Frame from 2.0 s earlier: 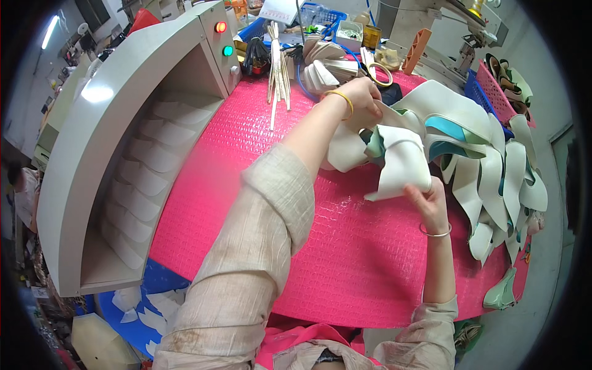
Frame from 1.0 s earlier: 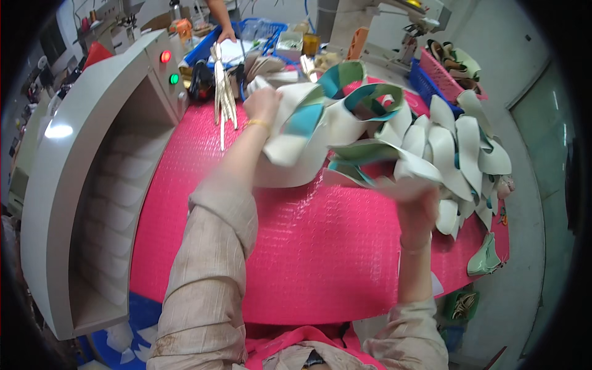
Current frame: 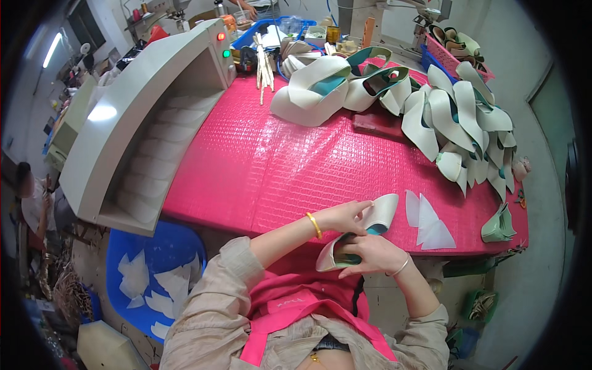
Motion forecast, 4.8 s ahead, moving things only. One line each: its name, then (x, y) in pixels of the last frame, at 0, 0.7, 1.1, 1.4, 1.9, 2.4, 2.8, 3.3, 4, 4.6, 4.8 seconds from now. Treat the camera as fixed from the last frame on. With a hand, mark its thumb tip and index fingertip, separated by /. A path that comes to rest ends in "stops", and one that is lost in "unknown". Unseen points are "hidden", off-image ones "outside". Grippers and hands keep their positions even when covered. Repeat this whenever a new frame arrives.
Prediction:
white shoe upper with teal and green lining: (361, 233) (355, 226) (355, 245) (359, 230) (373, 205) (373, 205) (373, 205) (342, 216) (317, 239) stops
triangular white toe reinforcement piece: (438, 237) (438, 237) (438, 237) (438, 237) (438, 241) (456, 285) (429, 247) (371, 176) (316, 215) stops
left hand: (364, 233)/(371, 199) (335, 216)/(347, 195) (340, 250)/(340, 242) (349, 208)/(349, 196) (411, 200)/(429, 179) (437, 206)/(444, 199) (428, 194)/(426, 199) (331, 195)/(316, 158) (297, 211)/(301, 214) (300, 216)/(296, 203) (295, 238)/(310, 222)
right hand: (343, 275)/(344, 254) (386, 205)/(393, 185) (364, 247)/(365, 225) (397, 229)/(395, 230) (446, 238)/(451, 235) (469, 283)/(473, 281) (444, 249)/(447, 244) (380, 183)/(362, 181) (330, 209)/(332, 218) (331, 210)/(336, 219) (332, 214)/(345, 216)

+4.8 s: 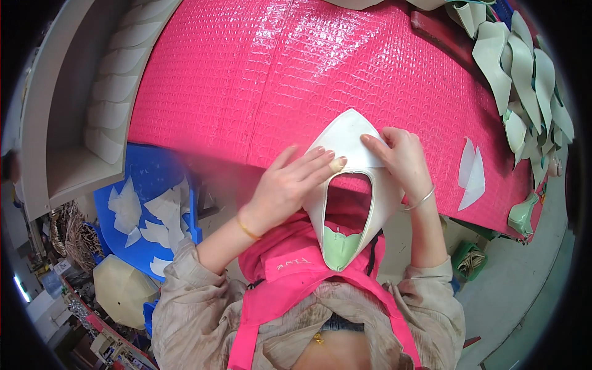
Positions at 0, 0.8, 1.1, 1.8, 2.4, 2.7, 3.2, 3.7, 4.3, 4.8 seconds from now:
white shoe upper with teal and green lining: (350, 185) (337, 181) (362, 135) (349, 84) (349, 84) (349, 84) (349, 84) (349, 84) (390, 77) (386, 65)
triangular white toe reinforcement piece: (350, 142) (332, 159) (355, 81) hidden hidden hidden hidden hidden hidden hidden
long white reinforcement strip: hidden hidden hidden hidden (107, 116) (104, 121) (125, 153) (431, 127) (481, 143) (464, 130)
left hand: (314, 178)/(339, 158) (300, 147)/(264, 87) (357, 90)/(341, 21) (126, 118)/(119, 95) (106, 115)/(94, 100) (93, 118)/(91, 111) (45, 123)/(45, 82) outside (401, 109)/(410, 124) (389, 77)/(447, 97)
right hand: (368, 142)/(384, 147) (364, 172)/(376, 164) (406, 101)/(399, 70) (410, 86)/(402, 75) (412, 125)/(409, 118) (412, 150)/(408, 141) (228, 197)/(223, 44) (443, 191)/(448, 140) (492, 152)/(507, 122) (474, 147)/(499, 114)

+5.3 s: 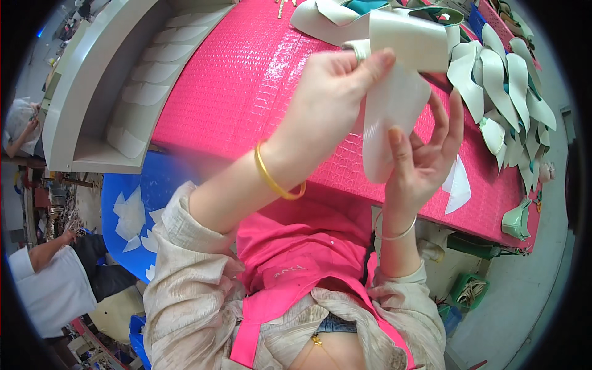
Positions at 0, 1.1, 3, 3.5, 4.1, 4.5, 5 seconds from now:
white shoe upper with teal and green lining: (359, 54) (341, 73) (389, 122) (377, 128) (383, 117) (340, 92) (348, 91)
long white reinforcement strip: (400, 83) (380, 49) (412, 138) (405, 142) (379, 132) (341, 93) (347, 93)
left hand: (394, 54)/(401, 77) outside/(404, 1) (327, 165)/(338, 140) (320, 144)/(327, 152) (358, 171)/(361, 162) (328, 84)/(344, 85) (314, 70)/(333, 94)
right hand: (396, 123)/(451, 93) (337, 102)/(342, 93) (417, 150)/(406, 135) (413, 151)/(399, 135) (404, 87)/(403, 82) (353, 115)/(350, 112) (338, 127)/(330, 120)

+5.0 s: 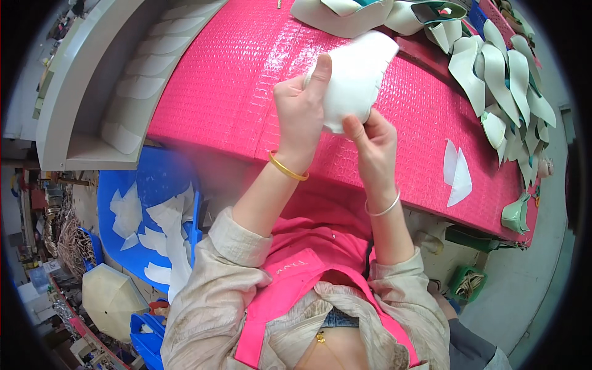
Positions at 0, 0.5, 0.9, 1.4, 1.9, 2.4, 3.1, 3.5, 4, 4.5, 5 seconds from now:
white shoe upper with teal and green lining: (353, 81) (359, 87) (369, 97) (347, 70) (363, 89) (345, 74) (333, 90) (370, 73) (382, 64) (363, 100) (358, 107)
long white reinforcement strip: (355, 83) (374, 98) (374, 97) (347, 70) (365, 89) (320, 65) hidden hidden hidden hidden hidden
left hand: (323, 58)/(340, 83) (385, 153)/(385, 149) (359, 120)/(364, 118) (275, 90)/(260, 73) (263, 87)/(267, 81) (338, 108)/(278, 74) (260, 32)/(319, 12) outside/(374, 13) (385, 103)/(388, 100) (356, 137)/(378, 137) (348, 157)/(363, 145)
right hand: (346, 117)/(337, 111) (409, 92)/(376, 105) (382, 119)/(367, 98) (330, 91)/(335, 83) (353, 99)/(351, 97) (305, 101)/(310, 73) (390, 97)/(379, 98) (375, 50)/(388, 52) (420, 42)/(410, 58) (395, 70)/(386, 81) (396, 68)/(396, 80)

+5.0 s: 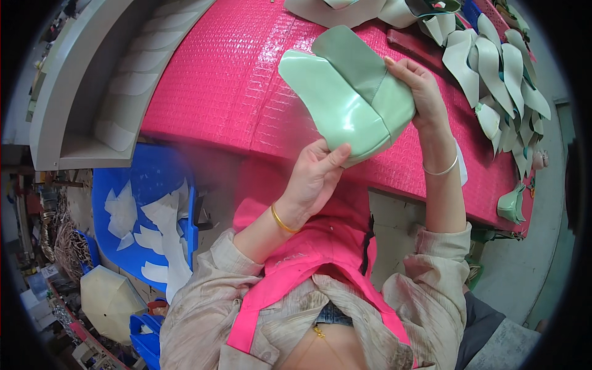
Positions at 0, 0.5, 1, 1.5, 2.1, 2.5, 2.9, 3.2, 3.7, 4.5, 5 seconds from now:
white shoe upper with teal and green lining: (352, 97) (359, 109) (360, 108) (362, 111) (369, 80) (340, 110) (325, 100) (321, 96) (330, 98) (348, 98) (403, 96)
left hand: (344, 147)/(357, 134) (306, 179)/(310, 162) (303, 159)/(292, 177) (350, 139)/(357, 131) (364, 101)/(366, 97) (339, 141)/(340, 137) (345, 123)/(334, 116) (348, 117)/(347, 105) (356, 150)/(361, 130) (390, 149)/(392, 130) (383, 143)/(381, 142)
right hand: (388, 59)/(389, 70) (396, 119)/(409, 112) (391, 72)/(386, 72) (394, 149)/(392, 136) (408, 110)/(402, 107) (376, 136)/(374, 135) (363, 125)/(366, 112) (364, 125)/(365, 111) (374, 120)/(370, 112) (388, 109)/(380, 96) (409, 122)/(401, 110)

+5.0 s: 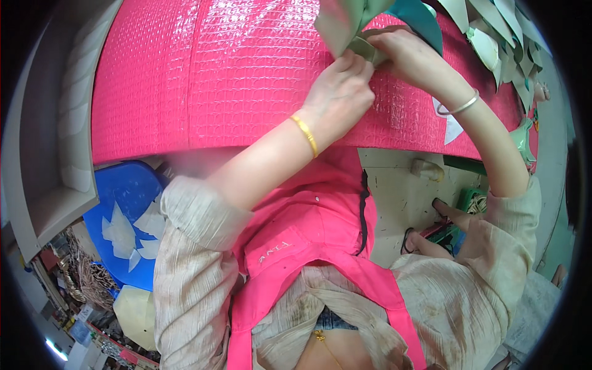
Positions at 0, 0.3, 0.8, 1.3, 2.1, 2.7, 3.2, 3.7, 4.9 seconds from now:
white shoe upper with teal and green lining: (370, 26) (358, 32) (388, 21) (314, 53) (323, 48) (340, 44) (343, 44) (350, 43) (327, 73)
left hand: (356, 91)/(353, 90) (364, 86)/(367, 65) (364, 81)/(360, 79) (312, 129)/(316, 102) (349, 119)/(350, 90) (363, 109)/(361, 81) (371, 100)/(372, 77) (386, 96)/(379, 71) (327, 135)/(331, 110)
right hand: (386, 58)/(372, 44) (383, 51)/(378, 38) (414, 51)/(399, 37) (330, 75)/(319, 57) (353, 74)/(342, 66) (372, 64)/(366, 56) (372, 57)/(363, 47) (374, 50)/(359, 38) (390, 119)/(384, 105)

